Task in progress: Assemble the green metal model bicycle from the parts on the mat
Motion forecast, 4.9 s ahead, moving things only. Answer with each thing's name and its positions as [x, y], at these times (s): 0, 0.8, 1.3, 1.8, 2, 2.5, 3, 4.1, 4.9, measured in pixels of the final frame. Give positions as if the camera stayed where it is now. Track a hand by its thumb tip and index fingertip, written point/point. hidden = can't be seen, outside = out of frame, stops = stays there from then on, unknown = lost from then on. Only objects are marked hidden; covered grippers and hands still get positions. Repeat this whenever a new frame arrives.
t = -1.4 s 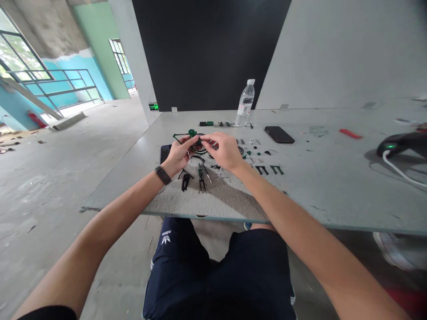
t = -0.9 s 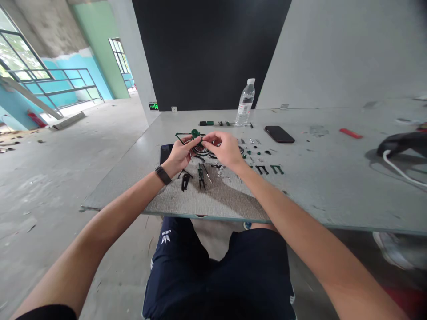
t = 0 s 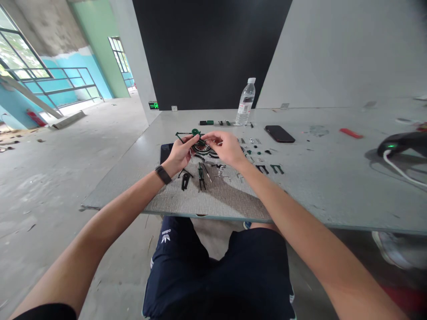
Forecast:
right hand: [205, 140]/[201, 140] [205, 138]/[205, 139] [209, 137]/[205, 132] [207, 139]/[206, 135] [208, 138]/[206, 134] [196, 155]/[197, 153] [201, 146]/[199, 151] [203, 145]/[200, 144] [202, 146]/[202, 147]

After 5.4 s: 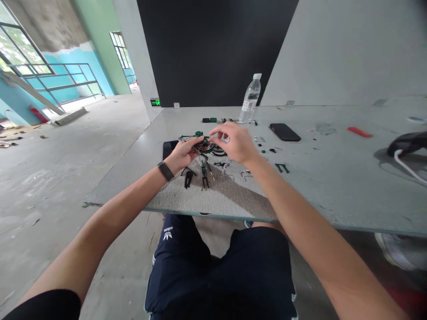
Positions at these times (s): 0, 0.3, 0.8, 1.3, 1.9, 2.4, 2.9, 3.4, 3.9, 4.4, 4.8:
right hand: [212, 137]/[211, 136] [255, 126]/[253, 127] [267, 149]/[274, 151] [254, 153]/[266, 153] [241, 148]/[246, 150] [278, 137]/[278, 137] [277, 145]/[281, 147] [211, 129]/[209, 129] [208, 138]/[207, 134] [209, 141]/[205, 137] [204, 141]/[202, 142]

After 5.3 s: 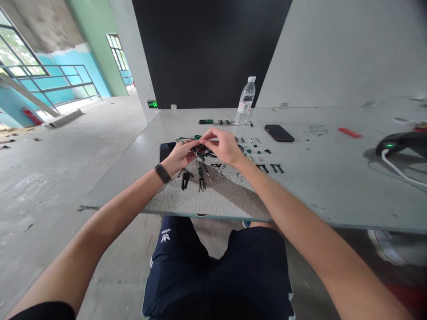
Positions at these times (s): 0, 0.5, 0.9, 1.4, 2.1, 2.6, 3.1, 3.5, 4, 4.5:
left hand: [202, 141]/[200, 142] [201, 142]/[201, 141] [201, 143]/[199, 140] [201, 146]/[200, 142] [203, 149]/[204, 146] [203, 147]/[203, 144] [203, 150]/[202, 146] [200, 148]/[200, 144] [202, 146]/[200, 144] [205, 143]/[203, 143]

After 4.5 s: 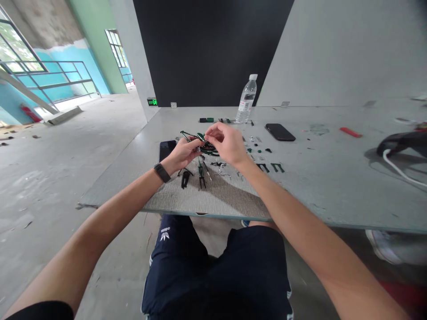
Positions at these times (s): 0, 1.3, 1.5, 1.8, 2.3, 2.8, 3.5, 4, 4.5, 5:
left hand: [206, 141]/[203, 141] [206, 141]/[203, 139] [206, 141]/[203, 139] [205, 139]/[202, 137] [205, 140]/[202, 138] [204, 141]/[202, 142] [201, 131]/[200, 136] [202, 129]/[203, 137] [210, 142]/[204, 141] [214, 144]/[201, 146]
right hand: [204, 136]/[207, 137] [203, 136]/[208, 137] [203, 135]/[208, 138] [204, 133]/[205, 136] [205, 136]/[205, 137] [203, 139]/[205, 140] [208, 132]/[211, 133] stops

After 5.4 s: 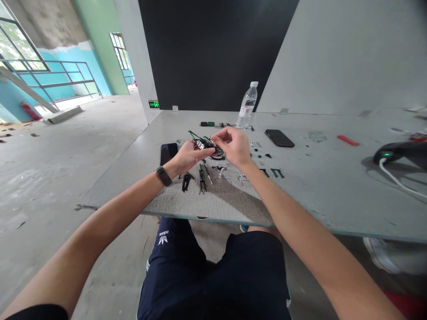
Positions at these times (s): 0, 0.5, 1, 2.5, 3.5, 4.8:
left hand: [217, 149]/[216, 150] [210, 148]/[210, 149] [212, 149]/[211, 151] [207, 151]/[202, 148] [207, 150]/[202, 149] [203, 150]/[202, 145]
right hand: [211, 136]/[215, 140] [207, 138]/[209, 141] [206, 138]/[212, 142] [205, 140]/[208, 141] [204, 140]/[204, 139] [204, 140]/[204, 138]

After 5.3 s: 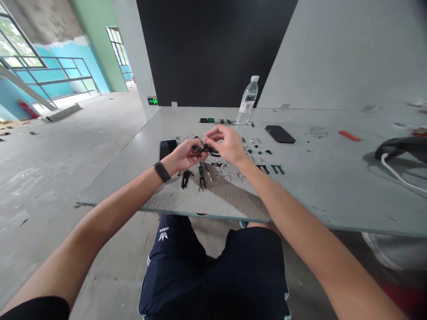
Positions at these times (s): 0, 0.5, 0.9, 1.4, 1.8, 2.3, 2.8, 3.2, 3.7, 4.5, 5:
green model bicycle frame with wheel: [204, 148] [203, 148] [202, 148] [202, 145] [203, 135] [205, 131] [209, 128] [210, 135] [210, 137] stops
left hand: [203, 148]/[201, 142] [204, 147]/[201, 143] [203, 147]/[201, 142] [204, 147]/[202, 144] [208, 146]/[204, 144] [207, 143]/[205, 136] [209, 138]/[208, 132] [208, 137]/[206, 130] [208, 139]/[209, 130] [208, 139]/[211, 131] [212, 142]/[214, 137]
right hand: [202, 140]/[207, 137] [203, 139]/[208, 137] [203, 139]/[207, 138] [202, 137]/[203, 138] [202, 138]/[204, 139] [203, 139]/[207, 136] [208, 137]/[213, 129] [211, 137]/[212, 131] [214, 137]/[212, 130] [218, 134]/[210, 131] [221, 139]/[218, 131]

